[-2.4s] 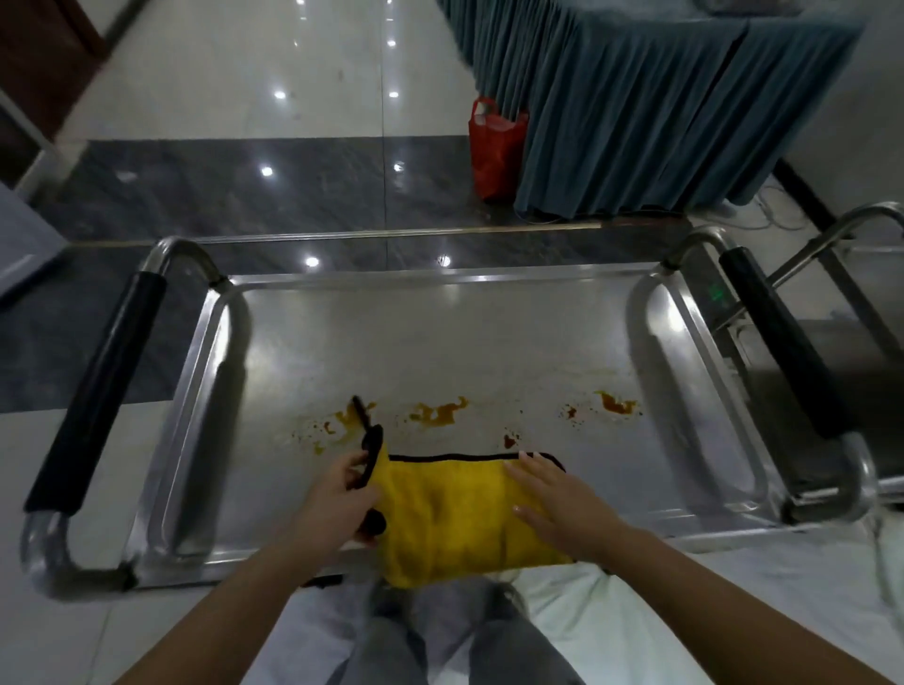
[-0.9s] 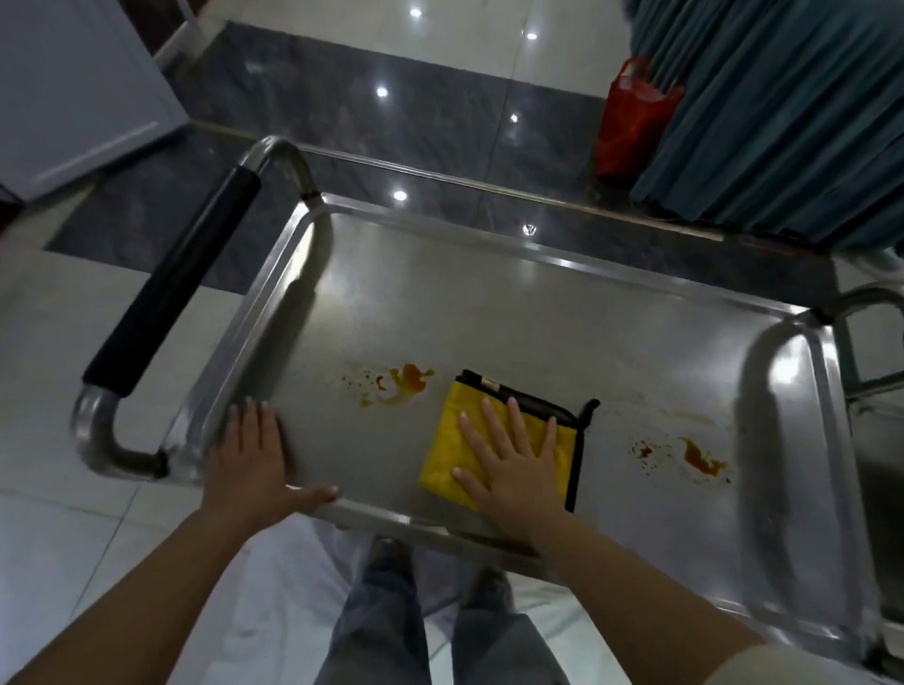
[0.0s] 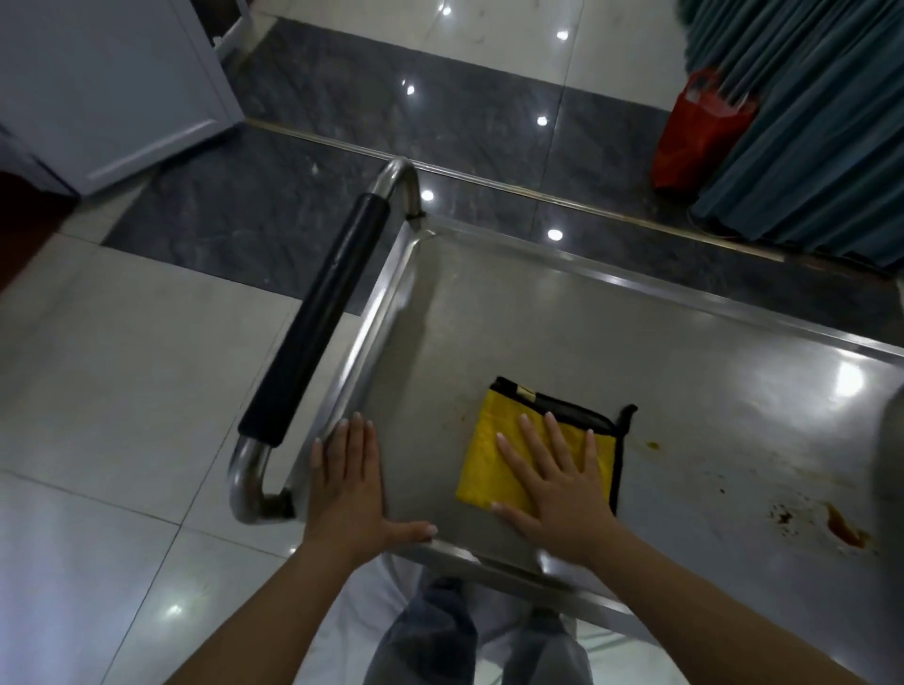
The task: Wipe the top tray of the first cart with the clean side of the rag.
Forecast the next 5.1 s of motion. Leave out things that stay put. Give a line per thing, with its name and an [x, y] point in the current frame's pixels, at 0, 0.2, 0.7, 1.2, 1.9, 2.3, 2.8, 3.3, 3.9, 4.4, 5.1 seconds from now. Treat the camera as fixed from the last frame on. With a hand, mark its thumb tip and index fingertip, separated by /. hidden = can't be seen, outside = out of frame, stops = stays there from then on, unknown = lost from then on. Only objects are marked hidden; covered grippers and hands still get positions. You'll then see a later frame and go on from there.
yellow rag with black trim: [541, 452] [533, 461] [484, 410] [485, 431] [623, 496] [646, 491] [661, 440] [758, 544] [721, 415] [848, 499] outside
left hand: [440, 523]/[360, 415] [438, 525]/[357, 418] [439, 525]/[361, 418] [440, 524]/[362, 418] [555, 517]/[498, 405] [564, 532]/[514, 405] [569, 534]/[513, 409] [672, 550]/[594, 422] [686, 547]/[612, 416] [737, 538]/[665, 416] [822, 568]/[748, 428]
right hand: [495, 498]/[502, 433] [478, 501]/[482, 444] [435, 445]/[440, 390] [430, 463]/[433, 407] [573, 515]/[596, 465] [598, 492]/[630, 448] [615, 448]/[636, 405] [712, 551]/[739, 511] [670, 438]/[683, 386] [805, 490]/[821, 452] [867, 489]/[885, 455]

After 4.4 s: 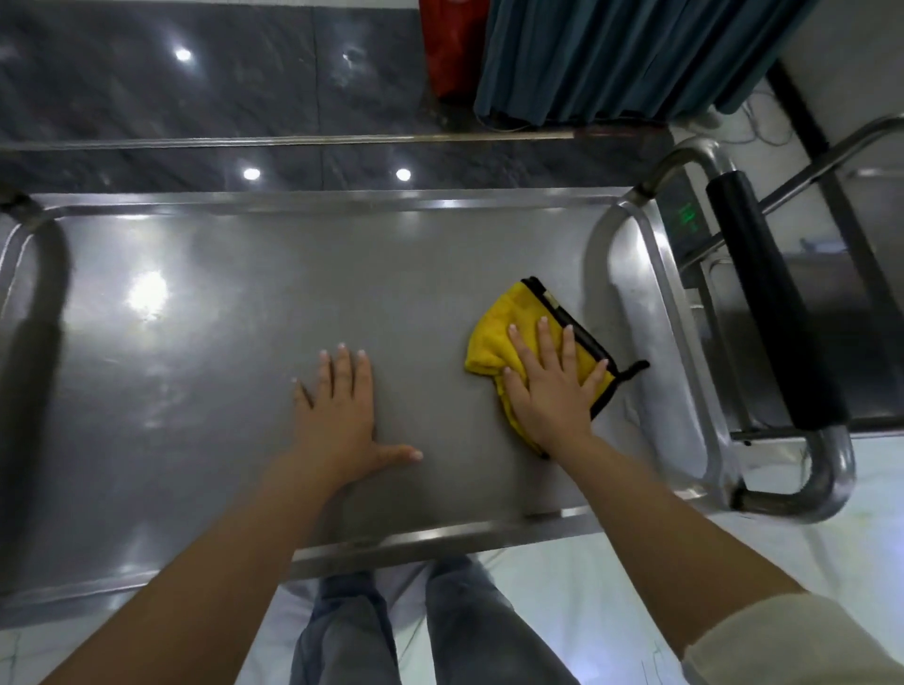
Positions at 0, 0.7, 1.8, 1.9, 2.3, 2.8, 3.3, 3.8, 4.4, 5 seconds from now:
yellow rag with black trim: [540, 360] [591, 338] [639, 344] [646, 321] [643, 246] [576, 379] [564, 378] [450, 308] [370, 366] [388, 350]
left hand: [426, 447]/[353, 349] [511, 440]/[441, 328] [525, 425]/[448, 321] [522, 427]/[449, 323] [524, 421]/[447, 320] [528, 422]/[451, 318] [335, 451]/[306, 333] [287, 455]/[255, 340] [278, 431]/[242, 314] [282, 464]/[249, 401]
right hand: [504, 367]/[512, 325] [553, 345]/[570, 304] [602, 339]/[623, 311] [612, 309]/[634, 285] [617, 232]/[636, 213] [536, 385]/[552, 351] [527, 375]/[551, 340] [404, 294]/[440, 269] [348, 422]/[373, 358] [394, 367]/[380, 327]

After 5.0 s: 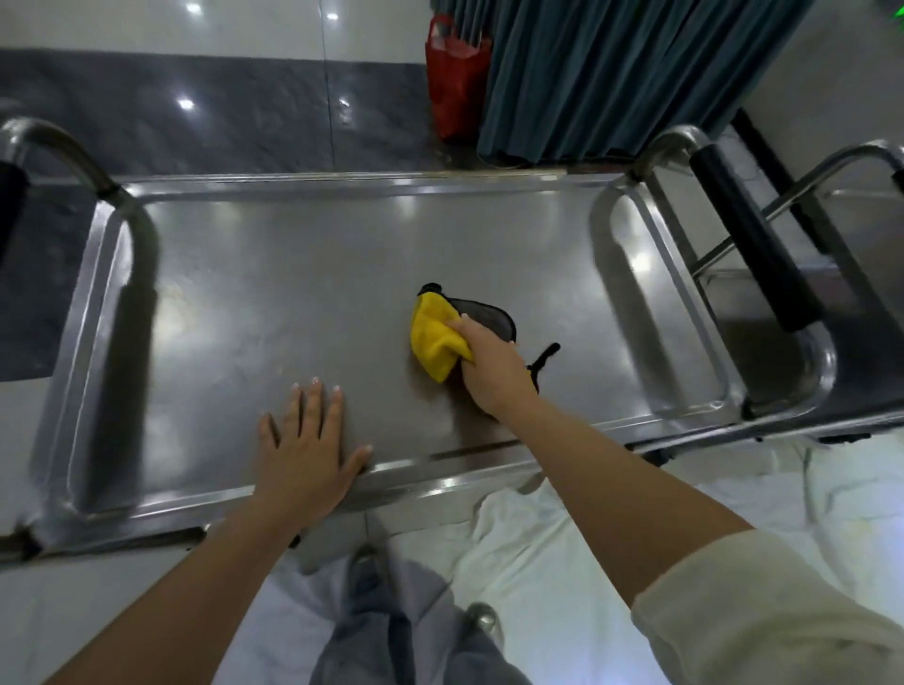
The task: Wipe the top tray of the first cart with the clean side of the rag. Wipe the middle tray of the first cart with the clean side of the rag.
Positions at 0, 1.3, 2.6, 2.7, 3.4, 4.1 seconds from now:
yellow rag with black trim: [460, 336] [509, 447] [414, 459] [409, 457] [313, 475] [316, 470]
left hand: [370, 439]/[333, 386] [407, 491]/[374, 463] [259, 470]/[245, 478] [252, 472]/[237, 482] [203, 488]/[199, 473] [237, 472]/[221, 464]
right hand: [468, 350]/[452, 317] [510, 458]/[506, 435] [394, 478]/[387, 450] [386, 474]/[379, 447] [297, 495]/[281, 474] [299, 488]/[284, 467]

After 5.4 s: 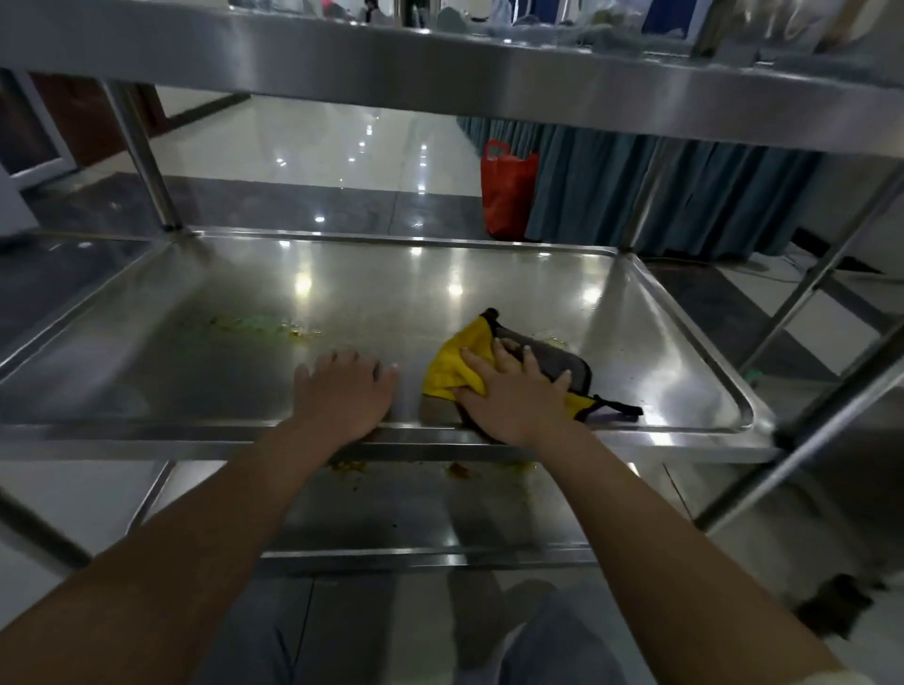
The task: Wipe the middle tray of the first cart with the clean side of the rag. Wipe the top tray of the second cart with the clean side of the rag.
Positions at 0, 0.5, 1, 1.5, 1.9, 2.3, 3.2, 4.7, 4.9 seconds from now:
yellow rag with black trim: [503, 370] [686, 374] [568, 368] [618, 368] [511, 372] [375, 374] [325, 378] hidden hidden
left hand: [390, 360]/[378, 375] [438, 359]/[413, 364] [435, 358]/[414, 365] [396, 369]/[388, 379] [316, 385]/[318, 369] [176, 380]/[176, 376] [163, 405]/[147, 380] unknown
right hand: [452, 384]/[461, 344] [645, 376]/[647, 343] [529, 385]/[530, 344] [570, 371]/[585, 338] [477, 389]/[481, 351] [331, 395]/[339, 349] [284, 420]/[285, 371] unknown

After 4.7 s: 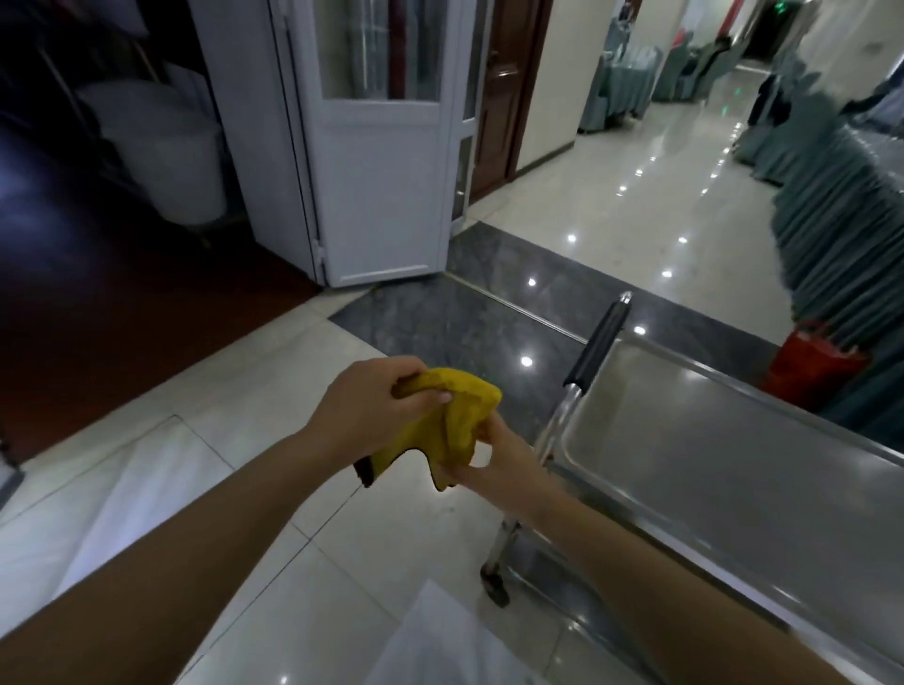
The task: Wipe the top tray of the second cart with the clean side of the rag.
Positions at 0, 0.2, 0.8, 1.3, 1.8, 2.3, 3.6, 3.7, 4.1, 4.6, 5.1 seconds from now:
yellow rag with black trim: [431, 419] [386, 384] [445, 255] [506, 238] [589, 234] [666, 251] [808, 381] [802, 383] [769, 384] [741, 466] [718, 481]
left hand: [445, 390]/[422, 403] [391, 345]/[370, 354] [392, 219]/[385, 198] [464, 204]/[470, 192] [563, 206]/[575, 202] [648, 204]/[661, 212] [876, 378]/[898, 402] [889, 388]/outside [866, 419]/[879, 445] [792, 499]/[804, 525] [785, 520]/[805, 564]
right hand: [433, 465]/[450, 423] [425, 399]/[424, 390] [448, 248]/[452, 246] [515, 247]/[518, 222] [603, 244]/[606, 221] [668, 259]/[681, 248] [783, 367]/[818, 391] [775, 363]/[810, 392] [756, 373]/[775, 392] [733, 457]/[738, 470] [735, 485]/[737, 502]

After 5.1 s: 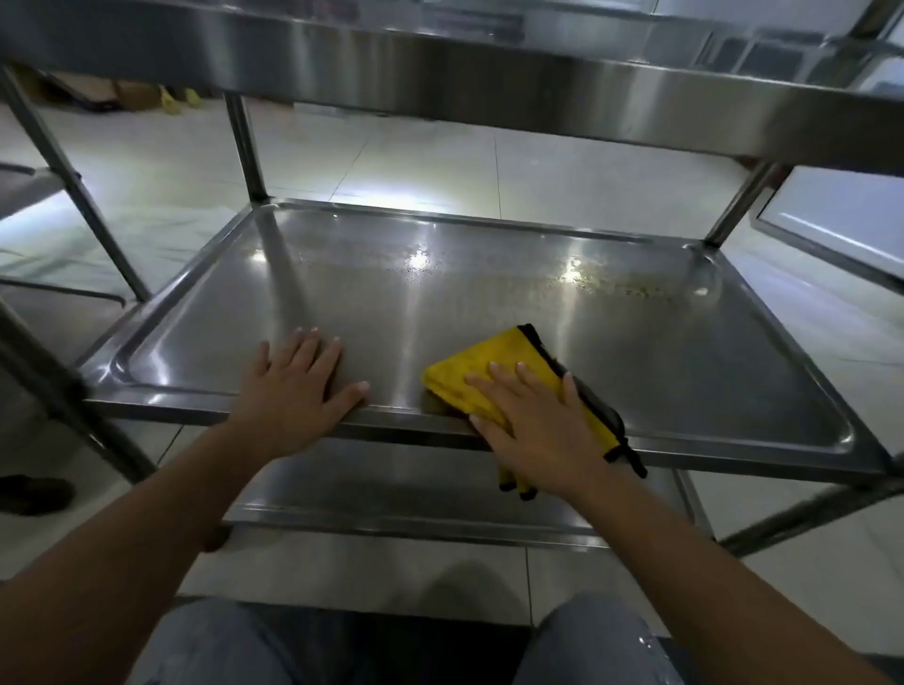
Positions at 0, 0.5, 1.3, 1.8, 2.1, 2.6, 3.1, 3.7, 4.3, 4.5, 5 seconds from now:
yellow rag with black trim: [516, 395] [464, 367] [643, 383] [716, 365] [712, 313] [607, 299] [671, 368] [502, 319] [522, 278] [467, 290] [509, 283]
left hand: [363, 382]/[333, 340] [352, 394]/[326, 343] [559, 375]/[530, 341] [567, 382]/[540, 345] [570, 382]/[541, 342] [568, 381]/[539, 345] [536, 373]/[510, 358] [418, 349]/[404, 334] [416, 348]/[395, 324] [411, 346]/[383, 325] [356, 359]/[341, 334]
right hand: [474, 412]/[469, 371] [410, 372]/[413, 330] [588, 372]/[598, 335] [682, 349]/[686, 329] [694, 290]/[690, 288] [575, 291]/[579, 272] [630, 355]/[634, 328] [466, 331]/[462, 297] [479, 275]/[487, 251] [426, 293]/[427, 266] [475, 273]/[491, 254]

